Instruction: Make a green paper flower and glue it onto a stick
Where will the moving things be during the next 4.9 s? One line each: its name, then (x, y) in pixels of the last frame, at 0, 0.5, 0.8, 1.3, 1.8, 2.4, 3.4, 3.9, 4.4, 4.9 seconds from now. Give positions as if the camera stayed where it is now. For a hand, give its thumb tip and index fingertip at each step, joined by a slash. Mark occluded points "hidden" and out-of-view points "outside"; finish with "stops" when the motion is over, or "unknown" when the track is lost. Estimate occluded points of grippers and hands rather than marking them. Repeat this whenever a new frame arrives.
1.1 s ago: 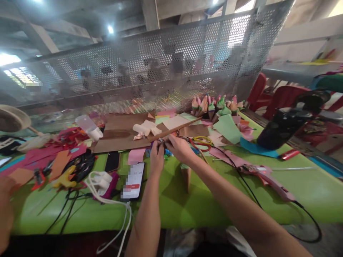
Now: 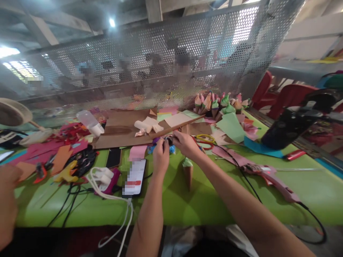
left hand: (167, 141)/(168, 146) (169, 143)/(165, 136) (177, 146)/(171, 133) (176, 145)/(172, 137) (175, 144)/(171, 137) (175, 145)/(171, 139) (175, 144)/(173, 140) (172, 143)/(172, 141) (175, 144)/(174, 143) (175, 143)/(174, 143)
right hand: (174, 140)/(172, 143) (174, 139)/(174, 141) (176, 139)/(177, 142) (178, 139)/(180, 142) (177, 141)/(179, 139) (171, 143)/(174, 141) (173, 143)/(172, 139) (175, 143)/(172, 139) (176, 145)/(176, 143) (176, 143)/(178, 143)

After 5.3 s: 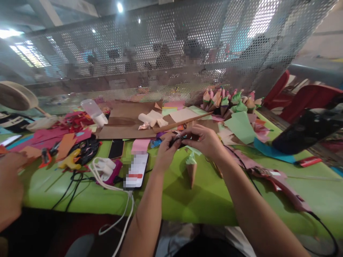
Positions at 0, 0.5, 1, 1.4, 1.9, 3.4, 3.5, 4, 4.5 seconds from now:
left hand: (183, 140)/(181, 141) (183, 140)/(182, 141) (181, 139)/(181, 140) (183, 140)/(182, 141) (184, 140)/(182, 140) (183, 140)/(180, 136) (183, 140)/(180, 136) (185, 141)/(181, 138) (178, 137)/(174, 135)
right hand: (182, 140)/(178, 137) (183, 140)/(184, 140) (184, 140)/(181, 137) (184, 141)/(185, 139) (185, 140)/(183, 137) (187, 131)/(191, 134) (189, 129)/(192, 132) (190, 129)/(193, 129) (190, 129)/(187, 126)

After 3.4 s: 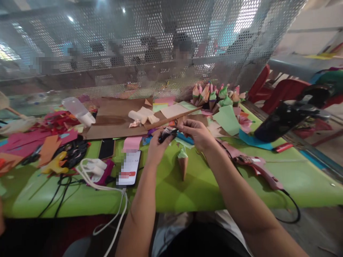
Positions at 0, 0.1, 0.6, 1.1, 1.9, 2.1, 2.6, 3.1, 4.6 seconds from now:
left hand: (174, 137)/(172, 133) (174, 137)/(172, 134) (176, 138)/(172, 135) (169, 135)/(166, 133) (169, 135)/(167, 131) (171, 137)/(168, 132) (169, 137)/(162, 133) (168, 139)/(164, 135) (172, 137)/(168, 133)
right hand: (177, 128)/(182, 131) (178, 127)/(183, 129) (180, 126)/(183, 126) (180, 126)/(177, 123) (175, 135)/(167, 128) (175, 139)/(164, 135) (181, 129)/(177, 127) (183, 131)/(179, 129) (174, 136)/(173, 135)

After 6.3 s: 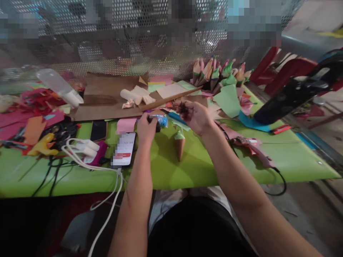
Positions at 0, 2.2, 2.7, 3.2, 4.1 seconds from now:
left hand: (155, 118)/(154, 119) (144, 109)/(167, 105) (153, 115)/(175, 114) (144, 117)/(163, 110) (139, 118)/(158, 110)
right hand: (182, 104)/(176, 105) (160, 144)/(161, 122) (158, 144)/(160, 123) (158, 155)/(158, 131) (160, 155)/(160, 135)

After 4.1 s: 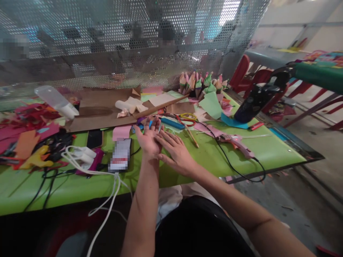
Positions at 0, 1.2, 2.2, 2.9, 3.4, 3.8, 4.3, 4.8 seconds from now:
brown paper cone with green top: hidden hidden hidden hidden hidden hidden (172, 146) (171, 136)
left hand: (134, 124)/(150, 116) (136, 124)/(152, 116) (137, 123)/(154, 117) (133, 120)/(150, 117) (133, 121)/(153, 116) (140, 119)/(160, 116) (174, 135)/(165, 136) (177, 139)/(167, 134)
right hand: (154, 155)/(154, 138) (158, 157)/(155, 140) (158, 159)/(156, 139) (152, 157)/(151, 138) (160, 153)/(154, 141) (165, 144)/(161, 145) (190, 128)/(189, 126) (188, 128)/(188, 128)

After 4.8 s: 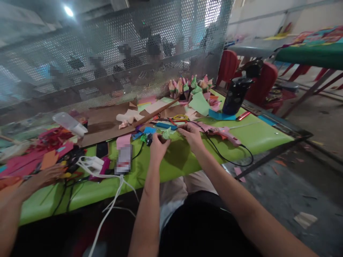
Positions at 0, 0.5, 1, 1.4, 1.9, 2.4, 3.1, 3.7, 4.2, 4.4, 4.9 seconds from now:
left hand: (171, 140)/(162, 137) (173, 140)/(166, 133) (166, 134)/(167, 131) (168, 135)/(169, 132) (168, 135)/(169, 132) (168, 135)/(169, 131) (169, 135)/(169, 131) (172, 136)/(170, 132) (168, 135)/(172, 133) stops
right hand: (177, 129)/(178, 129) (176, 129)/(177, 127) (170, 124)/(171, 122) (166, 126)/(167, 124) (166, 125)/(167, 125) (166, 126)/(168, 127) (167, 124)/(168, 126) (167, 126)/(169, 128) (169, 127)/(167, 124) (168, 129)/(167, 126) (168, 128)/(168, 123)

